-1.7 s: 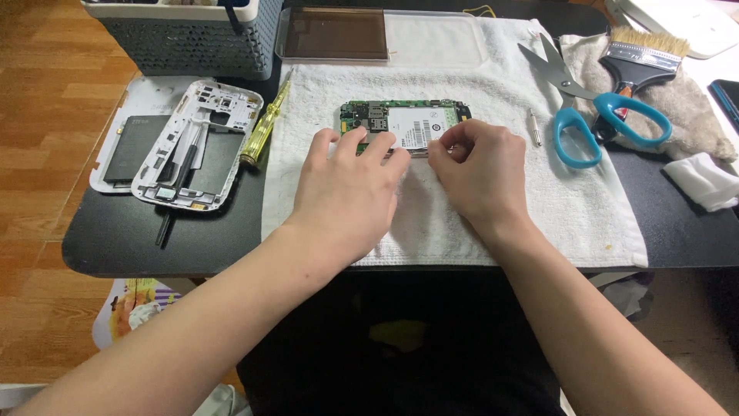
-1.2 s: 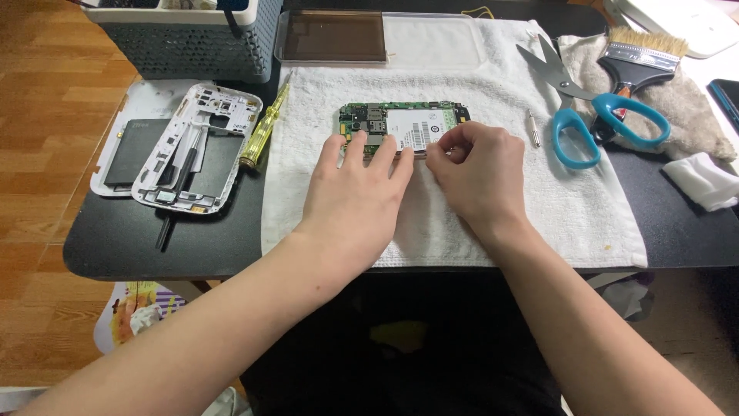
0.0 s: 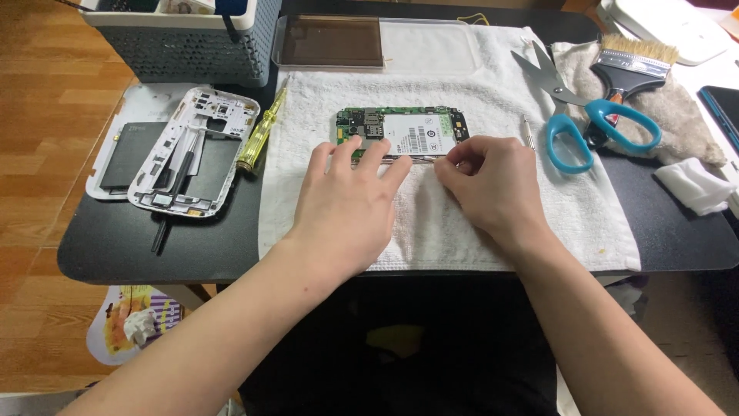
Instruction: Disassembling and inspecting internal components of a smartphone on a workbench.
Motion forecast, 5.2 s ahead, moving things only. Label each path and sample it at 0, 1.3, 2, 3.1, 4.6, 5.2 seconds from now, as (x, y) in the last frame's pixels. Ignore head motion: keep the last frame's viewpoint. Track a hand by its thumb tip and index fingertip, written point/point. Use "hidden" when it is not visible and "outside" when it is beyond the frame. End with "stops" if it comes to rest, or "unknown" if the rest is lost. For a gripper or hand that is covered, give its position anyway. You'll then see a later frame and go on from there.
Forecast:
left hand: (381, 196)/(405, 163) (418, 197)/(425, 158) (418, 197)/(429, 158) (450, 150)/(452, 157) (453, 152)/(458, 156) (455, 152)/(453, 163)
right hand: (445, 168)/(445, 166) (455, 161)/(461, 159) (457, 161)/(461, 156) (482, 149)/(477, 150) (485, 160)/(476, 145) (491, 161)/(478, 149)

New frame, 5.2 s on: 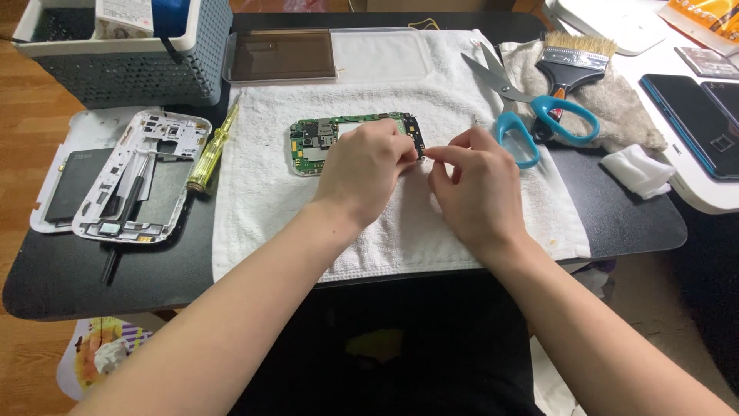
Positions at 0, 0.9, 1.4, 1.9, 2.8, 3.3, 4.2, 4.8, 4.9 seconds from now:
left hand: (407, 158)/(406, 168) (403, 162)/(401, 168) (401, 162)/(403, 164) (390, 169)/(390, 163) (386, 166)/(385, 162) (347, 173)/(354, 171) (351, 183)/(367, 172) (362, 187)/(380, 173) (364, 188)/(383, 172)
right hand: (442, 164)/(428, 152) (432, 179)/(418, 175) (450, 160)/(429, 146) (444, 165)/(427, 163) (438, 165)/(423, 161) (397, 167)/(393, 157) (404, 161)/(403, 155) stops

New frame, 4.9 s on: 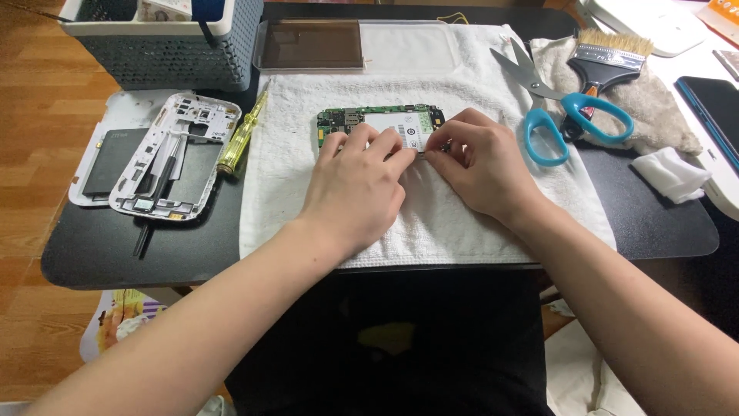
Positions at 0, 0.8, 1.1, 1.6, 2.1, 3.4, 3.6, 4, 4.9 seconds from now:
left hand: (388, 178)/(407, 163) (393, 186)/(406, 165) (400, 187)/(414, 160) (407, 186)/(425, 154) (413, 184)/(426, 152) (411, 190)/(430, 159) (413, 184)/(431, 164) (410, 182)/(431, 163) (417, 180)/(435, 156)
right hand: (432, 154)/(427, 146) (446, 160)/(441, 143) (462, 155)/(455, 139) (461, 159)/(444, 148) (460, 161)/(443, 148) (461, 161)/(443, 154) (460, 160)/(446, 159) (466, 159)/(445, 152) (488, 169)/(492, 164)

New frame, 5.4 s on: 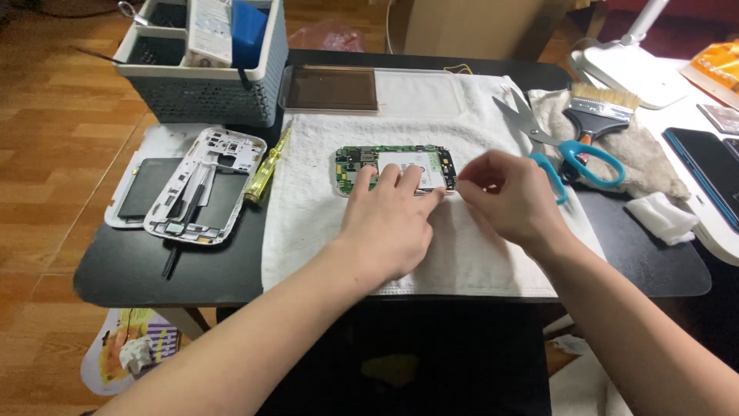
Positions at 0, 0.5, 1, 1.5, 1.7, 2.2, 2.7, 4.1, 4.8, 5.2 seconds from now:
left hand: (423, 218)/(441, 198) (339, 176)/(346, 156) (341, 170)/(349, 158) (308, 174)/(315, 147) (311, 176)/(318, 149) (311, 175)/(319, 151) (335, 144)/(337, 154) (329, 145)/(343, 156) (317, 172)/(331, 162) (324, 174)/(328, 165)
right hand: (457, 193)/(462, 178) (379, 143)/(364, 132) (366, 142)/(366, 128) (366, 141)/(364, 138) (348, 144)/(347, 142) (341, 150)/(340, 148) (332, 136)/(333, 138) (341, 148)/(339, 146) (335, 154)/(341, 153) (338, 156)/(341, 153)

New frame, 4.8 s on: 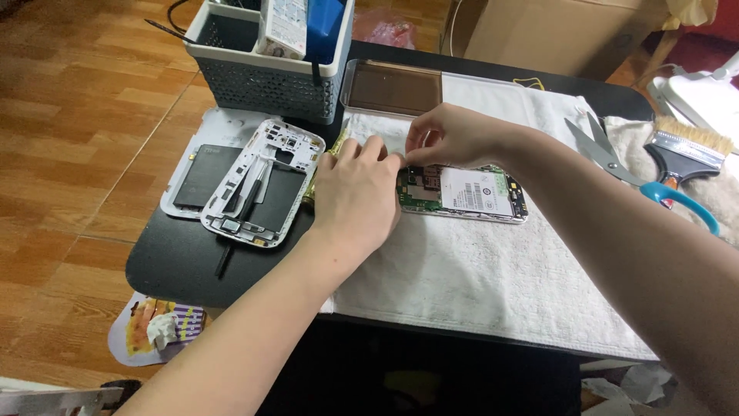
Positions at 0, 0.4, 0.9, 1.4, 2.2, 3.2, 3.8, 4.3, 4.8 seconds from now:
left hand: (383, 177)/(396, 166) (387, 178)/(392, 169) (402, 187)/(409, 167) (402, 178)/(415, 160) (392, 179)/(405, 175) (407, 164)/(405, 185) (410, 175)/(403, 177) (342, 163)/(347, 143) (255, 193)/(236, 181)
right hand: (403, 160)/(408, 158) (405, 161)/(407, 157) (415, 164)/(418, 159) (419, 160)/(414, 160) (473, 146)/(457, 138) (593, 214)/(600, 218) (612, 203)/(620, 191) (453, 184)/(432, 164) (364, 230)/(352, 227)

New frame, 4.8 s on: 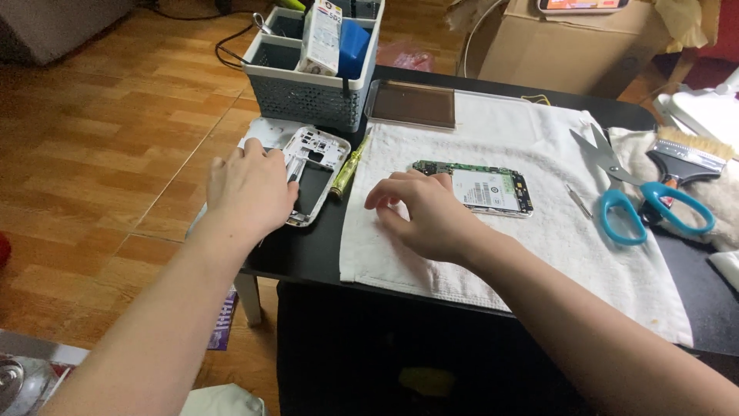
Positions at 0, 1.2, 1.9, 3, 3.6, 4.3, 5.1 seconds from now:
white plastic phone mid-frame: (303, 176) (303, 169) (287, 170) (273, 162) (289, 171) stops
thin black precision screwdriver: hidden hidden hidden hidden (556, 156) (526, 159) (522, 158)
left hand: (291, 185)/(276, 176) (295, 180)/(277, 189) (307, 163)/(297, 188) (299, 179)/(287, 194) (406, 165)/(412, 140) (414, 174)/(421, 155) (415, 176)/(421, 154)
right hand: (382, 211)/(372, 211) (373, 215)/(364, 219) (285, 212)/(299, 168) (375, 142)/(367, 131) (573, 140)/(541, 137) (540, 145)/(530, 154) (542, 141)/(530, 155)

